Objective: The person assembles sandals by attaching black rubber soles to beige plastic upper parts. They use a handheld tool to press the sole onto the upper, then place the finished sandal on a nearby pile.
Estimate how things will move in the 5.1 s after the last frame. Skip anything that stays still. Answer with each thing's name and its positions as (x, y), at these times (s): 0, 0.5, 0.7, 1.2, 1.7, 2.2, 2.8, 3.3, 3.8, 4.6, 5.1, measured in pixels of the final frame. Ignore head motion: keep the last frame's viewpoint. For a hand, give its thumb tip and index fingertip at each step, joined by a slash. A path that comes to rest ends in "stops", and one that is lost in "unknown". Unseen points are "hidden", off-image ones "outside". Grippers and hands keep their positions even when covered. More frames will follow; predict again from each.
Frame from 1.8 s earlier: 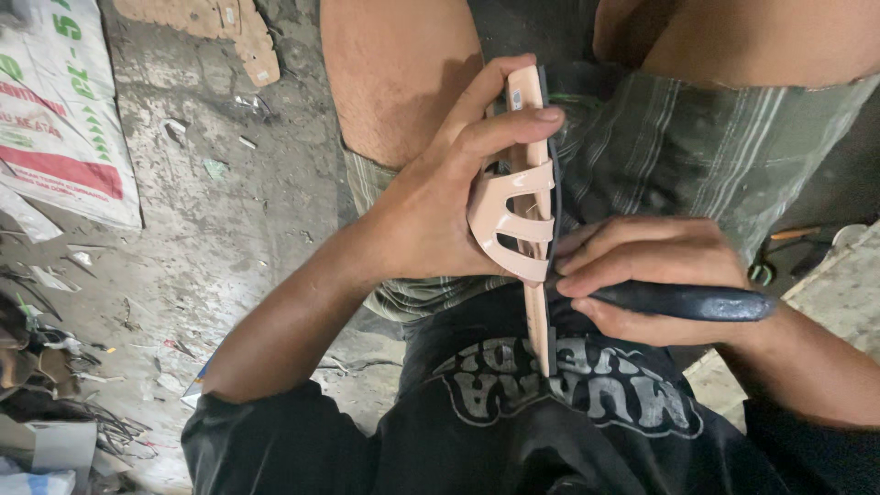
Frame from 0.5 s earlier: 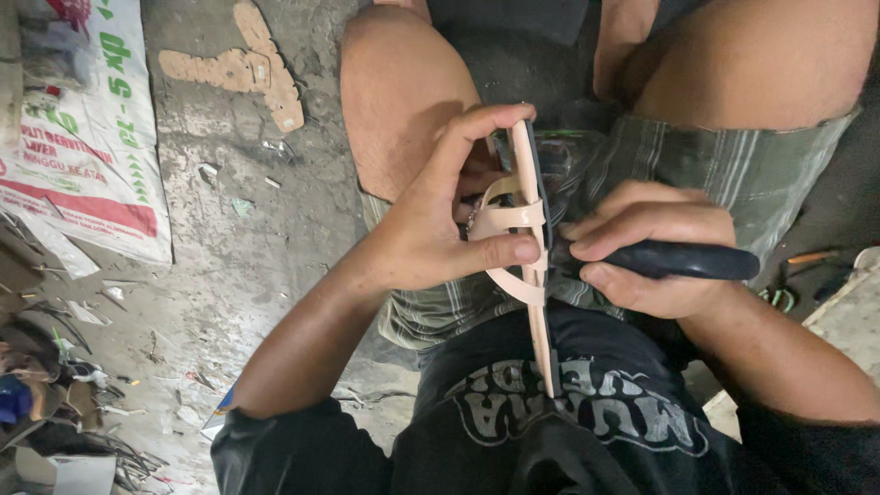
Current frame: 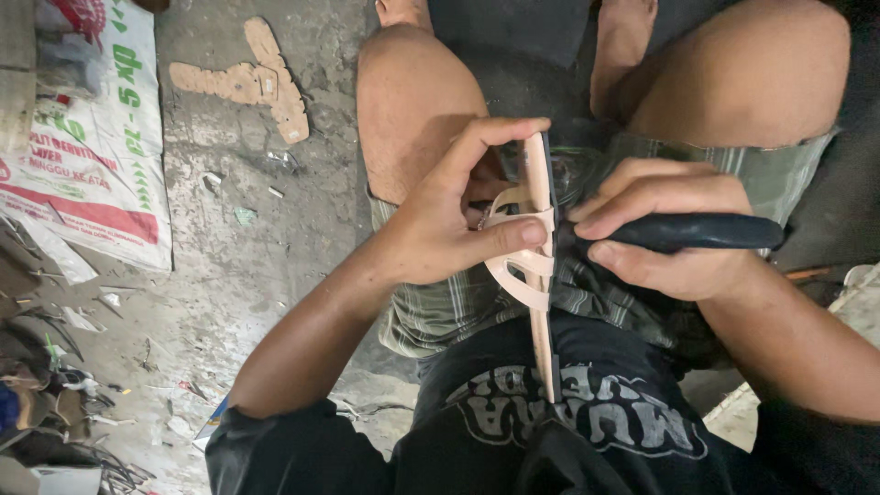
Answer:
beige sandal with black sole: (536, 261) (570, 228) (576, 244) (581, 256) (588, 268) (586, 256) (550, 305) (560, 308) (548, 255) (558, 270) (565, 269)
black-handled hammer: (674, 231) (732, 225) (734, 261) (743, 292) (777, 266) (750, 310) (666, 348) (694, 345) (651, 372) (672, 348) (678, 345)
left hand: (543, 234)/(534, 126) (571, 221)/(568, 113) (577, 273)/(583, 182) (590, 262)/(598, 202) (607, 254)/(613, 229) (592, 314)/(633, 197) (562, 348)/(591, 300) (576, 347)/(595, 286) (559, 311)/(526, 178) (571, 369)/(587, 261) (573, 363)/(597, 271)
right hand: (591, 250)/(588, 226) (636, 243)/(639, 218) (635, 289)/(630, 267) (646, 290)/(646, 271) (659, 276)/(661, 251) (644, 327)/(645, 312) (603, 361)/(603, 351) (614, 368)/(605, 329) (581, 360)/(600, 314) (608, 365)/(606, 348) (606, 368)/(604, 348)

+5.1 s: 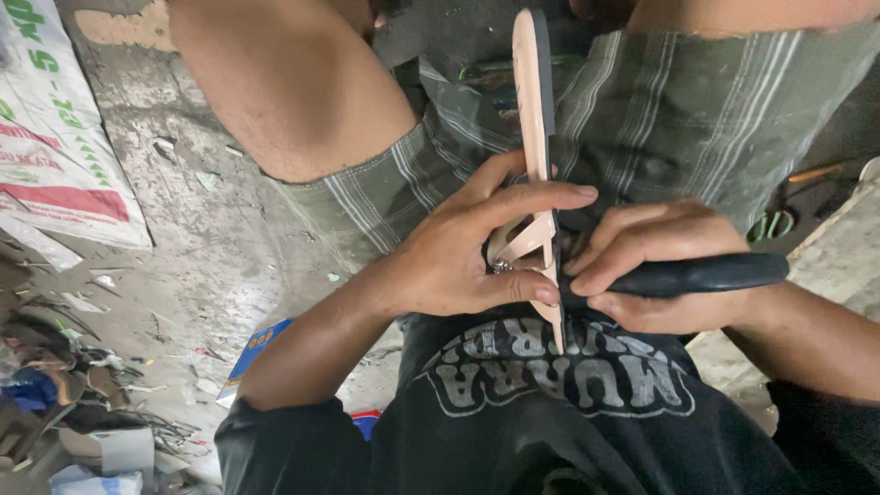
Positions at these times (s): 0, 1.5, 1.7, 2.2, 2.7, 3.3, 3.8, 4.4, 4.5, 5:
beige sandal with black sole: (538, 199) (532, 220) (529, 223) (525, 179) (507, 192) (506, 161) (513, 138) (517, 186) (519, 185) (539, 176)
black-handled hammer: (677, 276) (696, 281) (699, 252) (680, 225) (645, 266) (662, 253) (652, 240) (662, 264) (661, 259) (700, 283)
left hand: (553, 309)/(577, 197) (528, 284)/(552, 179) (533, 275)/(550, 180) (528, 246)/(545, 131) (529, 289)/(516, 162) (528, 291)/(503, 145) (537, 294)/(522, 132) (528, 292)/(530, 176) (531, 296)/(530, 181) (547, 307)/(559, 185)
right hand: (593, 309)/(589, 288) (603, 311)/(596, 292) (599, 289)/(592, 267) (598, 263)/(585, 241) (577, 298)/(570, 282) (657, 265)/(632, 197) (646, 250)/(626, 199) (612, 298)/(607, 278) (602, 295)/(596, 276) (611, 304)/(596, 268)

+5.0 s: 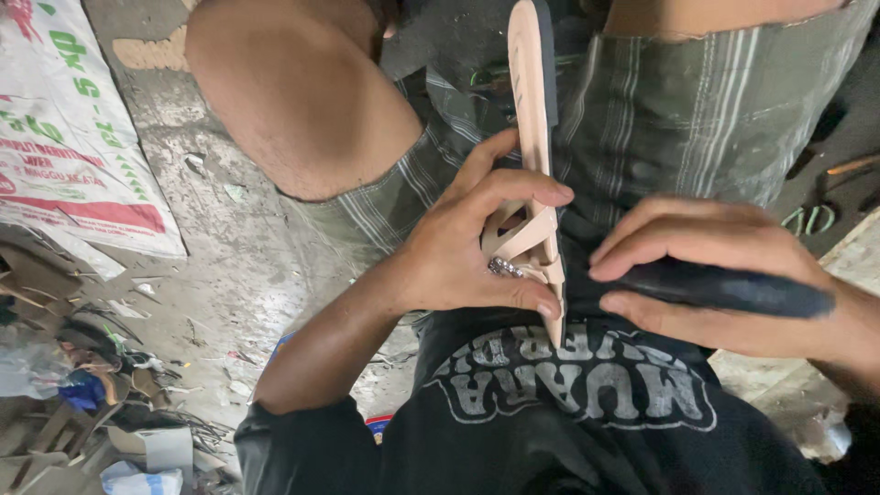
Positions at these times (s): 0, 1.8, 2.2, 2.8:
black-handled hammer: (708, 287) hidden (708, 207) (708, 207)
left hand: (550, 313)/(559, 193) outside outside outside

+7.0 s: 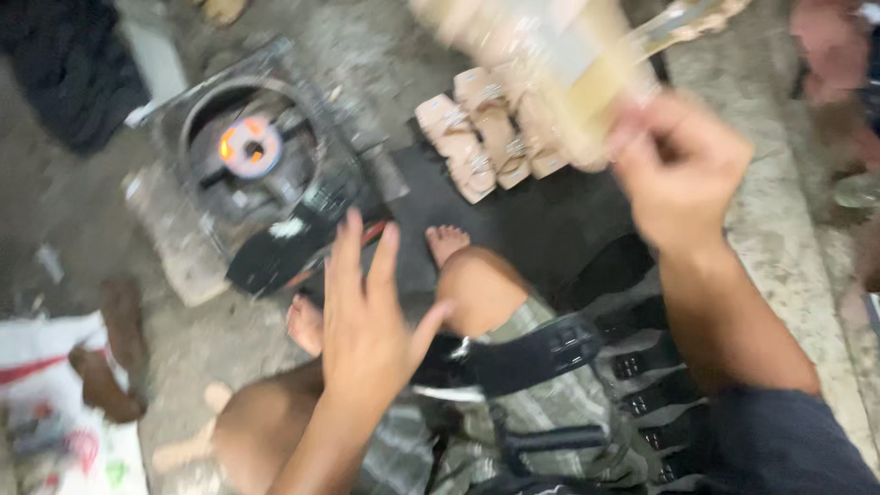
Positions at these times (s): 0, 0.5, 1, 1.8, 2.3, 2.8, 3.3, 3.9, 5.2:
beige sandal upper with rhinestone buckle: (550, 62) (249, 256) (267, 201) (290, 134) (359, 335) (441, 471) outside outside (461, 411)
black rubber sole: (512, 357) (512, 357) (512, 357) (512, 357) (531, 340) (681, 332) (525, 471) outside (505, 411)
left hand: (441, 309)/(396, 238) (237, 248)/(237, 200) (360, 259)/(325, 237) (351, 255)/(288, 223) (299, 309)/(287, 271) (396, 444)/(371, 381) outside/(400, 418) outside/(409, 429) (503, 494)/(502, 448)
right hand: (624, 130)/(624, 119) (350, 289)/(330, 268) unknown

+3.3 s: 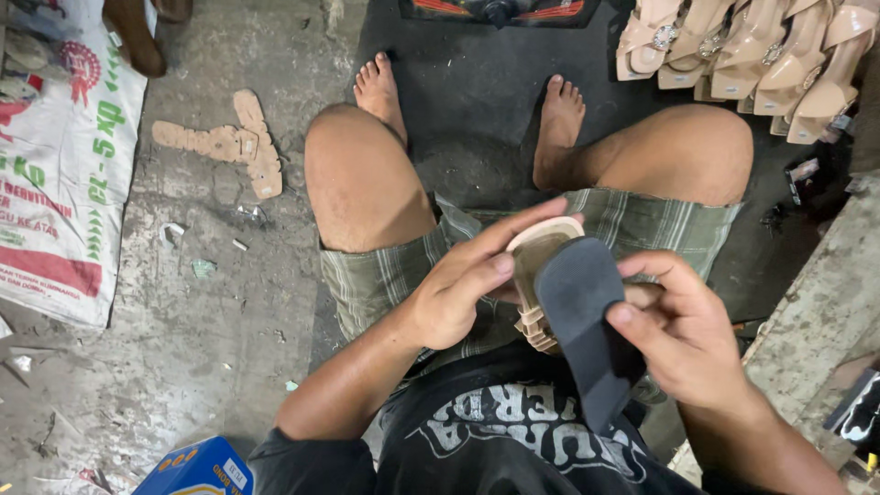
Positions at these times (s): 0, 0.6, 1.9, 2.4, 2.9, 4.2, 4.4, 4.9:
beige sandal upper with rhinestone buckle: (539, 282) (532, 288) (581, 242) (612, 233) (592, 271) (537, 260) (540, 255) (531, 249)
black rubber sole: (591, 327) (577, 325) (615, 269) (624, 285) (616, 304) (536, 227) (545, 226) (524, 218)
left hand: (514, 258)/(554, 203) (510, 275)/(567, 215) (574, 331)/(573, 299) (607, 259)/(599, 195) (585, 289)/(589, 254) (448, 199)/(449, 170) (532, 252)/(521, 199) (569, 258)/(591, 233)
right hand: (624, 314)/(627, 275) (597, 297)/(613, 264) (630, 250)/(667, 217) (655, 260)/(683, 226) (651, 276)/(669, 254) (607, 291)/(629, 244) (603, 262)/(620, 237) (594, 262)/(613, 240)

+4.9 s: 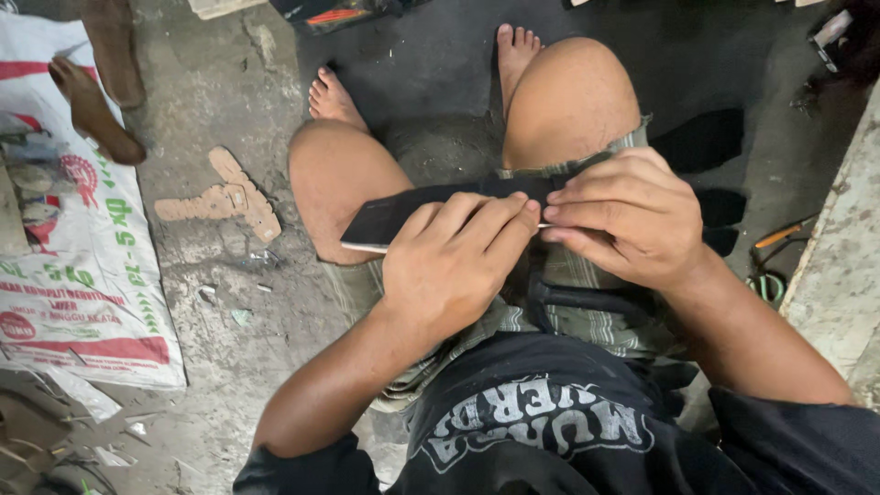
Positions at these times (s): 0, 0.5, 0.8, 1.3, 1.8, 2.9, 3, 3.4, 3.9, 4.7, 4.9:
beige sandal upper with rhinestone buckle: (474, 241) (488, 233) (479, 223) (502, 210) (502, 207) (577, 281) (573, 278) (553, 258) (557, 267) (509, 116) (500, 123)
black rubber sole: (467, 206) (495, 212) (486, 200) (510, 192) (510, 188) (584, 244) (578, 241) (555, 212) (564, 213) hidden hidden
left hand: (514, 241)/(530, 208) (605, 334)/(635, 300) (612, 427)/(655, 413) (555, 225)/(567, 182) (561, 219)/(564, 180) (524, 370)/(507, 309) (519, 367)/(496, 307) (507, 304)/(491, 260) (517, 302)/(511, 278) (490, 191)/(486, 157) (479, 170)/(490, 148)
right hand: (550, 233)/(561, 205) (588, 229)/(593, 204) (588, 217)/(588, 192) (608, 232)/(599, 204) (632, 220)/(610, 198) (564, 363)/(554, 307) (546, 352)/(543, 298) (541, 258)/(549, 229) (534, 295)/(546, 271) (556, 164)/(547, 155) (542, 168)/(529, 158)

